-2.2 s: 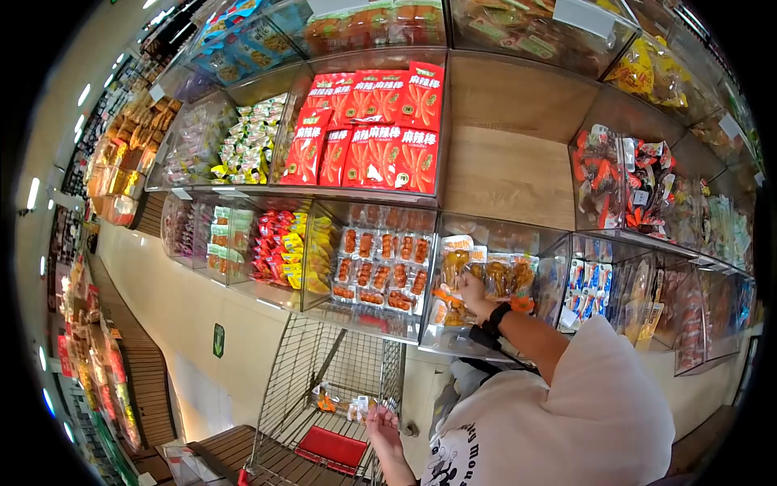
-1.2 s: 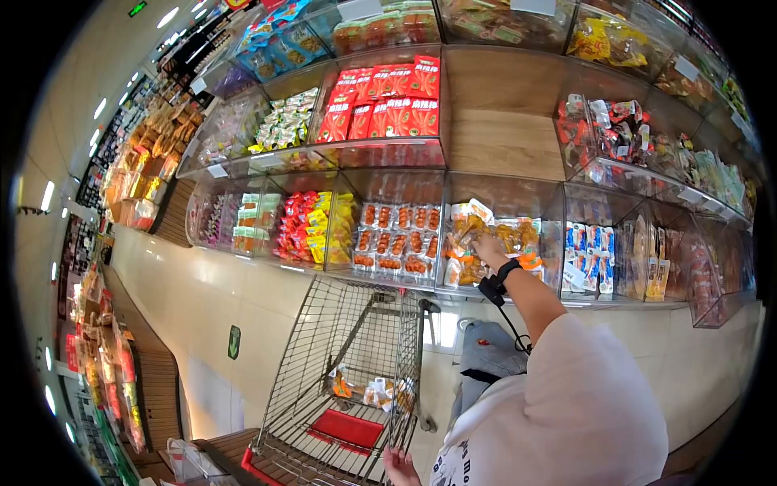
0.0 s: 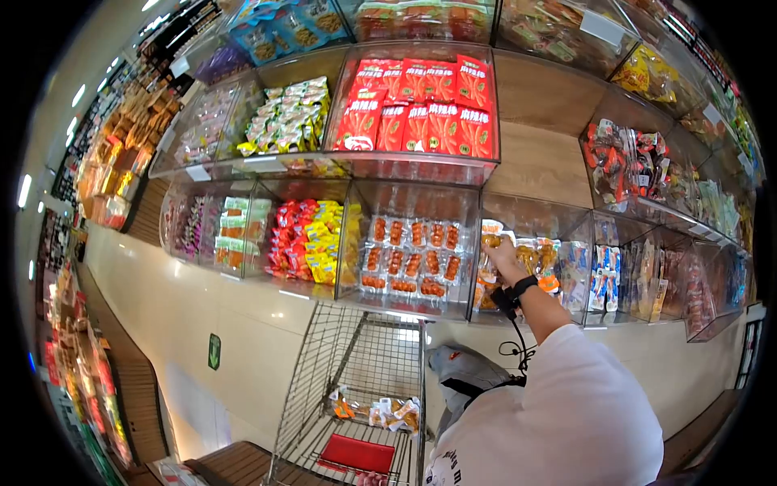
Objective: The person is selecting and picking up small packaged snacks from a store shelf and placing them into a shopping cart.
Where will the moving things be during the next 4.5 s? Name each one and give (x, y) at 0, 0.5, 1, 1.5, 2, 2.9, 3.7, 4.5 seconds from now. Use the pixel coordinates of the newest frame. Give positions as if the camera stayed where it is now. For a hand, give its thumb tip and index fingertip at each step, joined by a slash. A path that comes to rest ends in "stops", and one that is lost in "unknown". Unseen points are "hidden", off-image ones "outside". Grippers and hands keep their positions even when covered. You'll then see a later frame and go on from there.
clear chicken leg snack packet: hidden hidden (353, 430) (380, 423) (368, 485) outside (478, 453) (511, 242)
left hand: (368, 480)/(361, 474) (374, 462)/(369, 458) (398, 484)/(391, 483) (396, 484)/(393, 481) outside outside (444, 437)/(446, 426) (434, 402)/(431, 398)
right hand: (481, 243)/(499, 240) (492, 236)/(507, 222) (373, 419)/(367, 416) (394, 422)/(396, 413) (368, 475)/(368, 475) outside (483, 465)/(468, 456) (506, 255)/(516, 243)

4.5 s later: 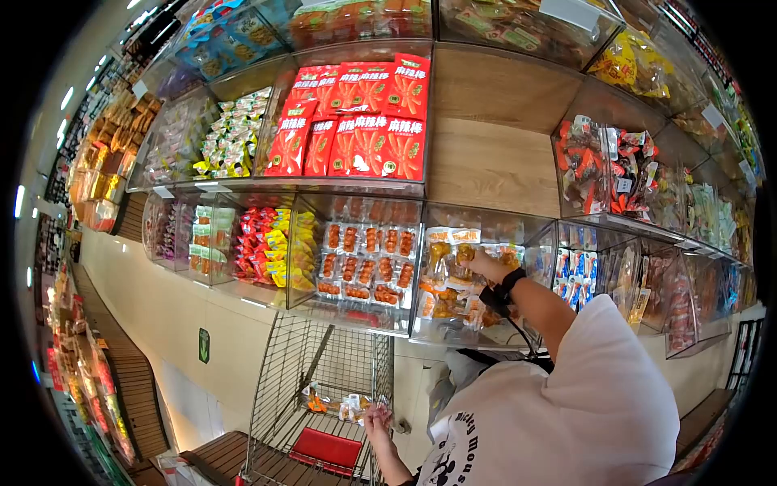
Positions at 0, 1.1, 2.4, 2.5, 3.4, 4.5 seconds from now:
clear chicken leg snack packet: hidden (332, 452) outside outside outside (447, 391)
left hand: (375, 412)/(375, 406) outside/(338, 484) outside outside outside (389, 424)/(398, 412)
right hand: (461, 264)/(476, 249) (348, 423)/(342, 416) outside outside outside (462, 396)/(452, 385)

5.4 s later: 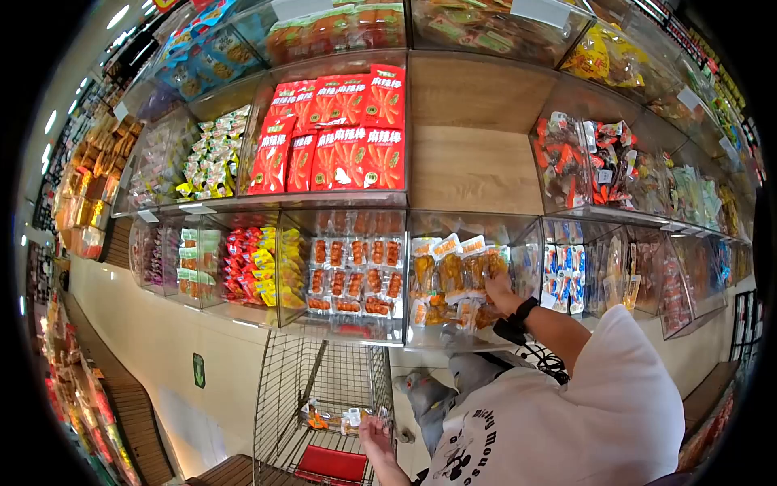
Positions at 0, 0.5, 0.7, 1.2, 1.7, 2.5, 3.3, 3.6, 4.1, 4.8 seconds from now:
orange-edged chicken snack packet: (314, 416) (314, 416) (314, 416) (307, 410) (327, 413) (498, 392) (499, 259) (500, 261) (504, 269) hidden
left hand: (363, 425)/(364, 416) (336, 440)/(336, 439) (338, 435)/(338, 436) (331, 432)/(323, 434) (325, 432)/(302, 418) (501, 403)/(508, 380) (435, 401)/(440, 395) (418, 444)/(422, 441) (408, 434)/(413, 430) (329, 453)/(333, 447)
right hand: (485, 279)/(490, 281) (343, 410)/(338, 403) (325, 420)/(323, 414) (297, 408)/(301, 406) (303, 420)/(308, 421) (529, 369)/(513, 369) (506, 250)/(509, 248) (507, 249)/(516, 246) (484, 293)/(486, 278) (358, 389)/(349, 383)

